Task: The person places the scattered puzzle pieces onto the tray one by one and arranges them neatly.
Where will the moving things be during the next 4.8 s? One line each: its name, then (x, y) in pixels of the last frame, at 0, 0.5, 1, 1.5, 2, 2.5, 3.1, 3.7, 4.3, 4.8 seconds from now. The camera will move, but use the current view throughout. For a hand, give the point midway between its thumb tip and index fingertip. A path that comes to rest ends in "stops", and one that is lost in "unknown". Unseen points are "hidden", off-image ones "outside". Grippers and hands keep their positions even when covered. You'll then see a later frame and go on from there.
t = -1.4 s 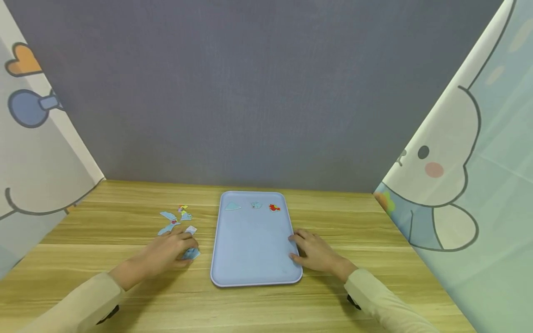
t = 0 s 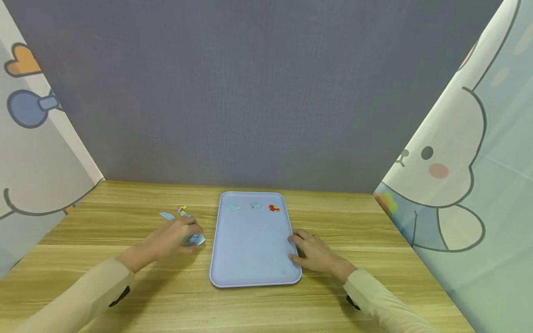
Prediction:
light blue puzzle piece: (196, 240) (206, 231) (221, 225) (229, 219) stops
left hand: (194, 246) (206, 235) (220, 230) (229, 224) (231, 224) (230, 225) (231, 226) (226, 227) (208, 231) (191, 238)

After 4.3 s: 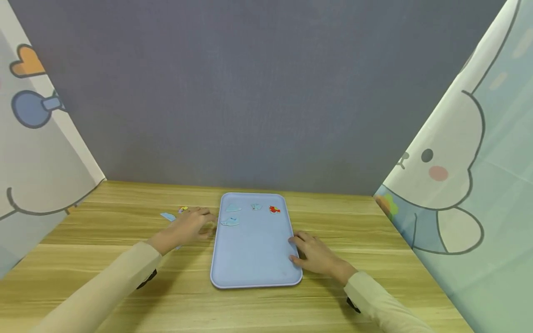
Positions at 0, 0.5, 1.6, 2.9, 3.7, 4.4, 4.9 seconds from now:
blue puzzle piece with white end: hidden (190, 233) (189, 235) (190, 236) (190, 237) (202, 232) (218, 232)
left hand: (209, 232) (192, 239) (185, 239) (185, 241) (183, 241) (198, 237) (214, 237)

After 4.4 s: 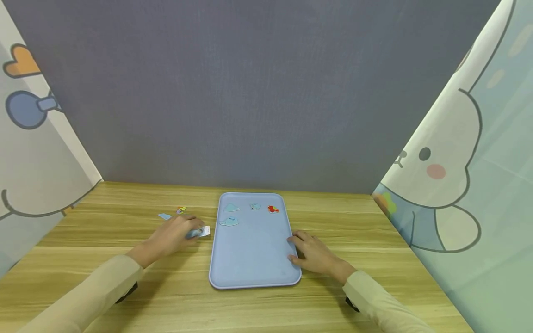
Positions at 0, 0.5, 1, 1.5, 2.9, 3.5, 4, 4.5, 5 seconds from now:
blue puzzle piece with white end: (201, 232) (216, 232) (231, 229) (245, 224) (259, 217) stops
left hand: (196, 237) (213, 237) (227, 234) (241, 228) (255, 221) (255, 223) (256, 223) (254, 222) (243, 223)

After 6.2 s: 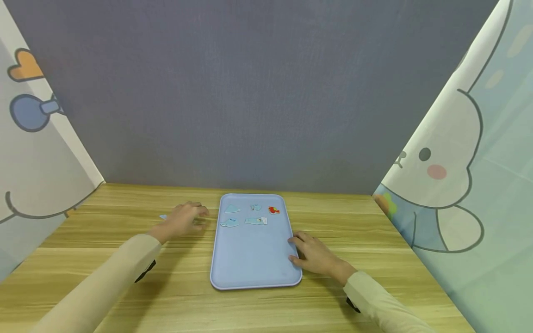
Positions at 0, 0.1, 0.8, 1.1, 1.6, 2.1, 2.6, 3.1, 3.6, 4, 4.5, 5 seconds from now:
blue and yellow puzzle piece: (184, 216) (184, 216) (184, 216) (185, 218) (186, 218) (186, 218) (187, 219) (187, 219) (188, 220) (192, 219) (201, 220) (213, 223)
left hand: (203, 225) (198, 224) (183, 222) (182, 222) (183, 222) (185, 224) (184, 223) (185, 224) (186, 226) (191, 225) (200, 226) (213, 229)

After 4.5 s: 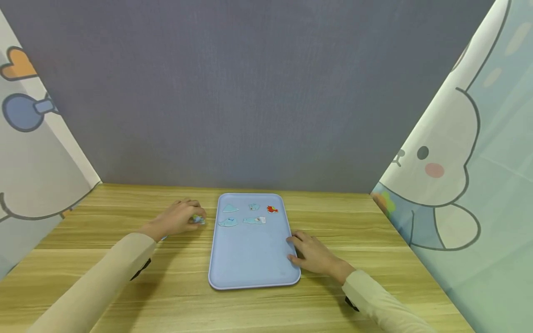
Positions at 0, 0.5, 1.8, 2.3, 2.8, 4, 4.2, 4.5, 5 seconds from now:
blue and yellow puzzle piece: (199, 220) (211, 223) (247, 227) (262, 224) (274, 222) (278, 227) stops
left hand: (198, 226) (212, 229) (249, 236) (264, 233) (276, 230) (281, 237) stops

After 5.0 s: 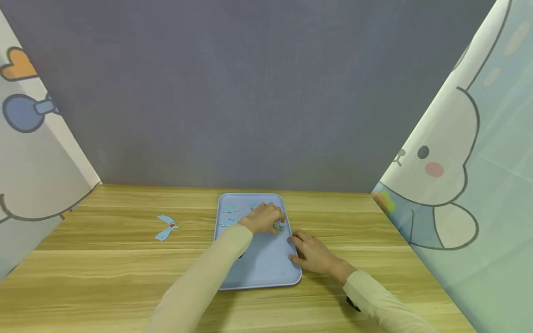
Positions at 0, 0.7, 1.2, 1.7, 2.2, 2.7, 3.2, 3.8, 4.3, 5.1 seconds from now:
left hand: (281, 233) (265, 231) (253, 236) (236, 234) (216, 230) (196, 229) (176, 233) (161, 237) stops

